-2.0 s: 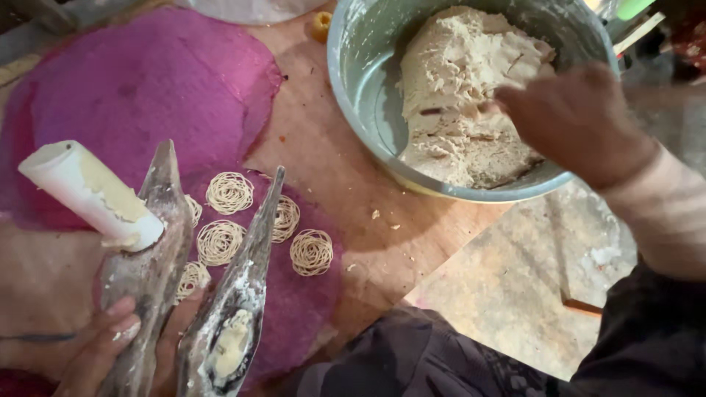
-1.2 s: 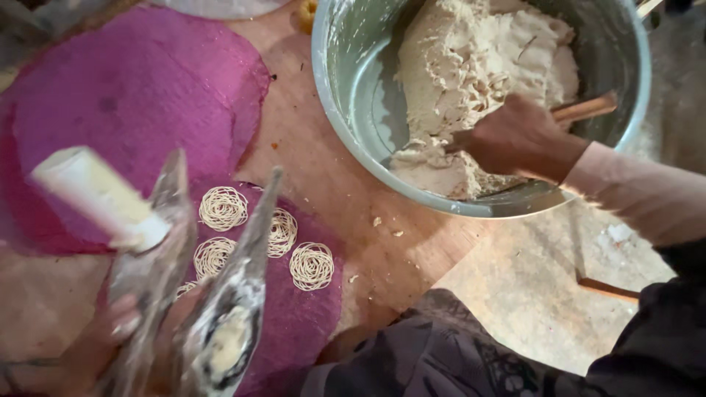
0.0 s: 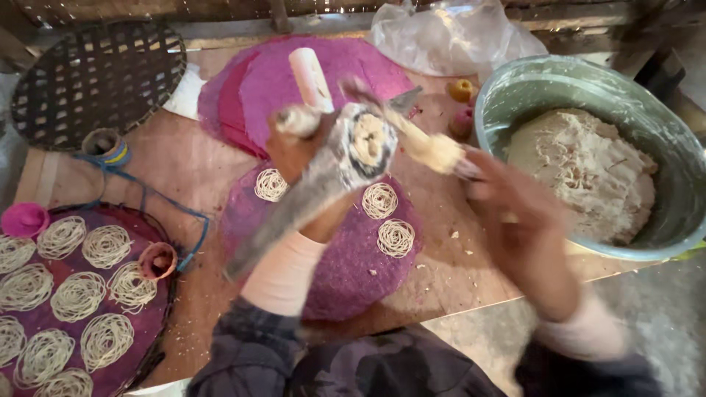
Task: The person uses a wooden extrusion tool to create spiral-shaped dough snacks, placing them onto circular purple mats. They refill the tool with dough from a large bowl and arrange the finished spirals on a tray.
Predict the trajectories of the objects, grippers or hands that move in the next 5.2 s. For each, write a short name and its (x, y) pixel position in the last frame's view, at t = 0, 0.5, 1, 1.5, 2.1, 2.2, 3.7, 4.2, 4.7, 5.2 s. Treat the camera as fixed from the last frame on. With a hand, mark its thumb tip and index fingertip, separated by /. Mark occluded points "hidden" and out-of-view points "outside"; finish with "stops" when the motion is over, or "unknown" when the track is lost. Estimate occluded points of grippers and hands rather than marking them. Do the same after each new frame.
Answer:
wooden press half with dough barrel: (364, 143) (349, 141) (317, 152) (207, 193) (203, 218) (205, 221) (355, 260) (380, 292) (372, 228) (358, 236)
wooden press handle with white plunger: (309, 114) (298, 118) (294, 117) (332, 196) (308, 226) (312, 230) (466, 232) (405, 262) (401, 201) (376, 213)
wooden-handled dough spatula: (452, 160) (441, 193) (503, 221) (581, 243) stops
left hand: (377, 113)/(358, 125) (348, 115)/(333, 132) (334, 134)/(314, 142) (263, 180)/(246, 169) (250, 223)/(231, 204) (251, 225)/(234, 206) (373, 264)/(365, 237) (404, 318)/(394, 286) (341, 252)/(351, 210) (232, 185)/(262, 204)
right hand: (473, 188)/(466, 158) (458, 220)/(448, 189) (541, 263)/(526, 240) (400, 281)/(397, 273) (405, 296)/(396, 277) (400, 300)/(391, 280) (453, 241)/(464, 199) (399, 305)/(416, 236) (442, 226)/(403, 212) (419, 220)/(423, 233)

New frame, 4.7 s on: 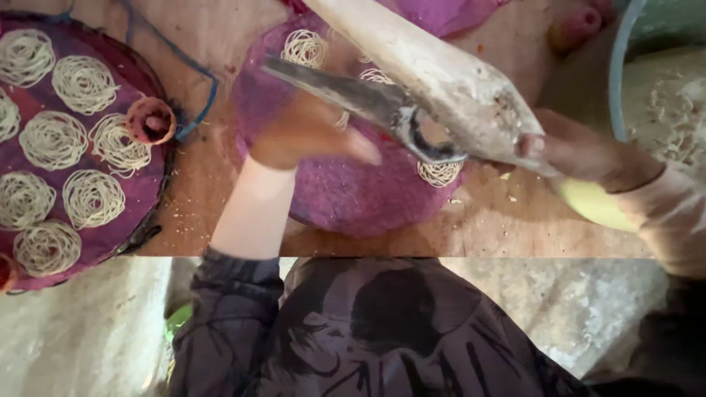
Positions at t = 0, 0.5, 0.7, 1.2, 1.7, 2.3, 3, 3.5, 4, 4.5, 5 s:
wooden press half with dough barrel: (425, 130) (401, 136) (394, 142) (392, 136) (389, 130) (393, 131) (406, 116) (450, 106) (399, 149) (383, 152) (372, 161)
wooden press handle with white plunger: (474, 99) (430, 110) (415, 115) (411, 105) (413, 104) (427, 114) (454, 123) (497, 115) (415, 119) (396, 123) (382, 129)
left hand: (386, 160)/(409, 103) (247, 43)/(287, 77) (234, 45)/(272, 81) (224, 34)/(254, 66) (232, 29)/(259, 62) (259, 16)/(293, 48) (422, 95)/(427, 90) (423, 151)/(422, 99) (192, 40)/(247, 71) (221, 77)/(248, 108) (191, 82)/(219, 119)
right hand: (528, 145)/(468, 114) (479, 127)/(475, 143) (462, 133)/(471, 151) (460, 125)/(469, 141) (454, 125)/(466, 127) (465, 148)/(476, 134) (478, 168)/(481, 155) (513, 156)/(515, 127) (461, 121)/(453, 132) (439, 120)/(461, 150) (424, 128)/(455, 155)

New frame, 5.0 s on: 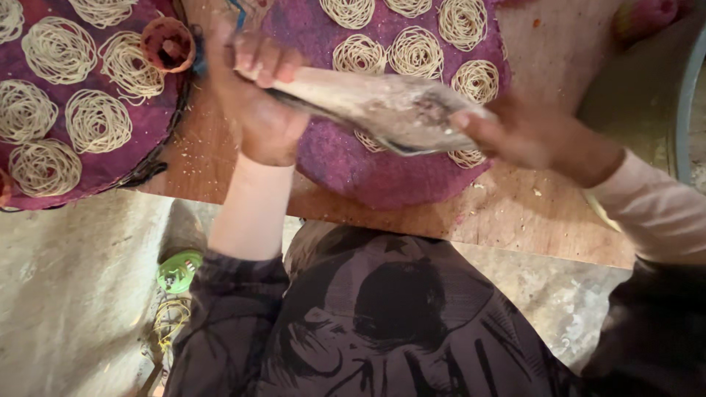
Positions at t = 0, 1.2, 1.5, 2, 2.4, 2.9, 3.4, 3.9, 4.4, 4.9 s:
wooden press half with dough barrel: (397, 143) (399, 139) (403, 133) (421, 107) (375, 110) (285, 144) (286, 136) (353, 136) (438, 136) (441, 153)
wooden press handle with white plunger: (414, 110) (439, 126) (444, 122) (471, 110) (423, 86) (279, 93) (278, 85) (324, 108) (499, 119) (640, 175)
left hand: (211, 23)/(238, 71) (367, 60)/(386, 58) (413, 106)/(424, 86) (402, 114)/(399, 100) (438, 125)/(433, 71) (329, 113)/(303, 87) (326, 108)/(299, 84) (365, 116)/(353, 90) (454, 127)/(461, 101) (436, 189)/(462, 155)
right hand: (460, 116)/(483, 150) (480, 152)/(488, 152) (483, 150)/(475, 137) (506, 142)/(495, 140) (509, 127)/(475, 152) (417, 156)/(409, 127) (418, 157)/(402, 122) (555, 88)/(547, 63) (511, 33)/outside (588, 172)/(639, 150)

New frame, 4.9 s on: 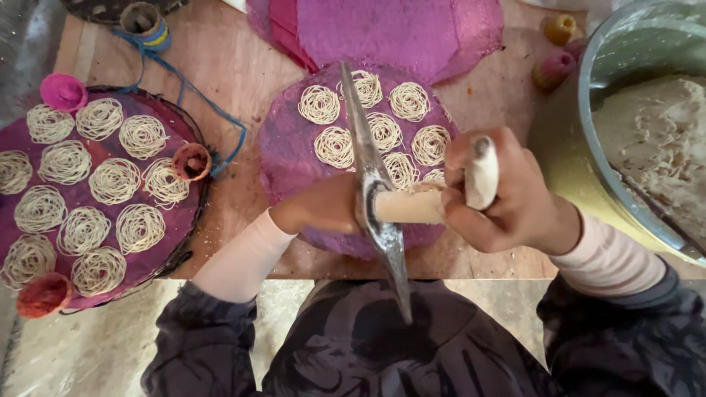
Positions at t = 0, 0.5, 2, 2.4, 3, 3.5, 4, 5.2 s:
wooden press half with dough barrel: (377, 204) (392, 220) (304, 193) (374, 156) (365, 172) (396, 160) (413, 100) (292, 89)
wooden press handle with white plunger: (474, 182) (528, 101) (338, 116) (351, 82) (349, 90) (373, 77) (365, 46) (221, 65)
wooden-handled dough spatula: (660, 212) (660, 212) (660, 212) outside outside outside (599, 113) (433, 129)
left hand: (379, 232)/(395, 202) (421, 234)/(422, 195) (317, 139)/(303, 108) (344, 115)/(332, 84) (352, 116)/(339, 90) (374, 114)/(366, 90) (404, 68)/(385, 47) (293, 70)/(292, 60)
right hand: (450, 189)/(457, 165) (680, 64)/(626, 67) (681, 87)/(697, 59) outside/(703, 142) outside/(677, 107) outside (650, 120)/(631, 109) (465, 139)/(436, 114)

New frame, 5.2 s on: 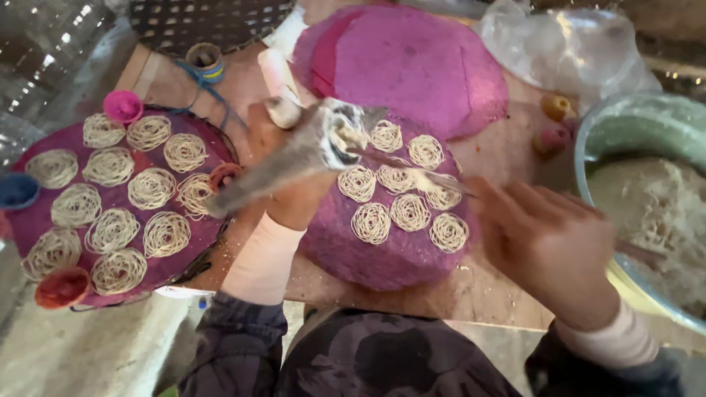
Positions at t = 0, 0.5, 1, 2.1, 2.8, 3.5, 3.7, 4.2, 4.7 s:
wooden press half with dough barrel: (340, 135) (343, 136) (223, 135) (360, 227) (314, 154) (321, 177) (316, 166) (322, 172) (306, 184)
wooden press handle with white plunger: (285, 105) (287, 117) (348, 171) (382, 195) (334, 118) (332, 151) (327, 138) (331, 145) (315, 155)
wooden-handled dough spatula: (469, 190) (448, 226) (670, 275) hidden hidden hidden hidden hidden hidden
left hand: (345, 119)/(345, 111) (345, 117)/(342, 106) (301, 131)/(300, 124) (379, 225)/(372, 211) (125, 164)/(175, 112) (177, 154)/(197, 159) (174, 149)/(200, 151) (185, 149)/(203, 154) (159, 154)/(183, 158)
right hand: (496, 203)/(473, 178) (461, 253)/(451, 235) (627, 190)/(615, 167) (384, 230)/(381, 164) (383, 115)/(377, 147) (375, 141)/(383, 160) (375, 132)/(391, 148) (370, 142)/(394, 155) (356, 153)/(386, 165)

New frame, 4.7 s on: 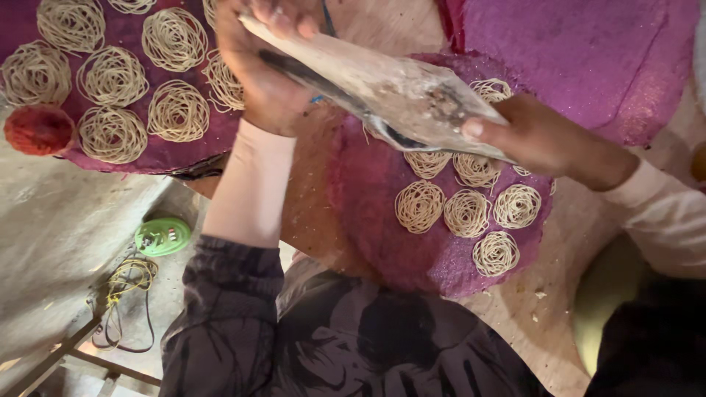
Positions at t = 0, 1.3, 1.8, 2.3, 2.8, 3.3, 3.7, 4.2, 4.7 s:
wooden press half with dough barrel: (392, 132) (438, 76) (404, 140) (383, 167) (378, 162) (366, 156) (384, 147) (389, 145) (395, 112)
wooden press handle with white plunger: (425, 103) (485, 66) (445, 115) (408, 142) (404, 134) (396, 132) (425, 132) (435, 140) (446, 112)
left hand: outside/(254, 14) (388, 103)/(393, 95) (180, 10)/outside (234, 66)/(250, 87) (213, 41)/(241, 73) (198, 30)/(225, 60) (255, 22)/(279, 58) (402, 119)/(412, 109) (376, 144)/(388, 126)
right hand: (474, 125)/(485, 149) (517, 113)/(508, 115) (494, 136)/(468, 153) (455, 150)/(468, 176) (456, 147)/(472, 173) (445, 152)/(468, 167) (465, 154)/(484, 156) (472, 168)/(474, 153) (481, 146)/(482, 134)

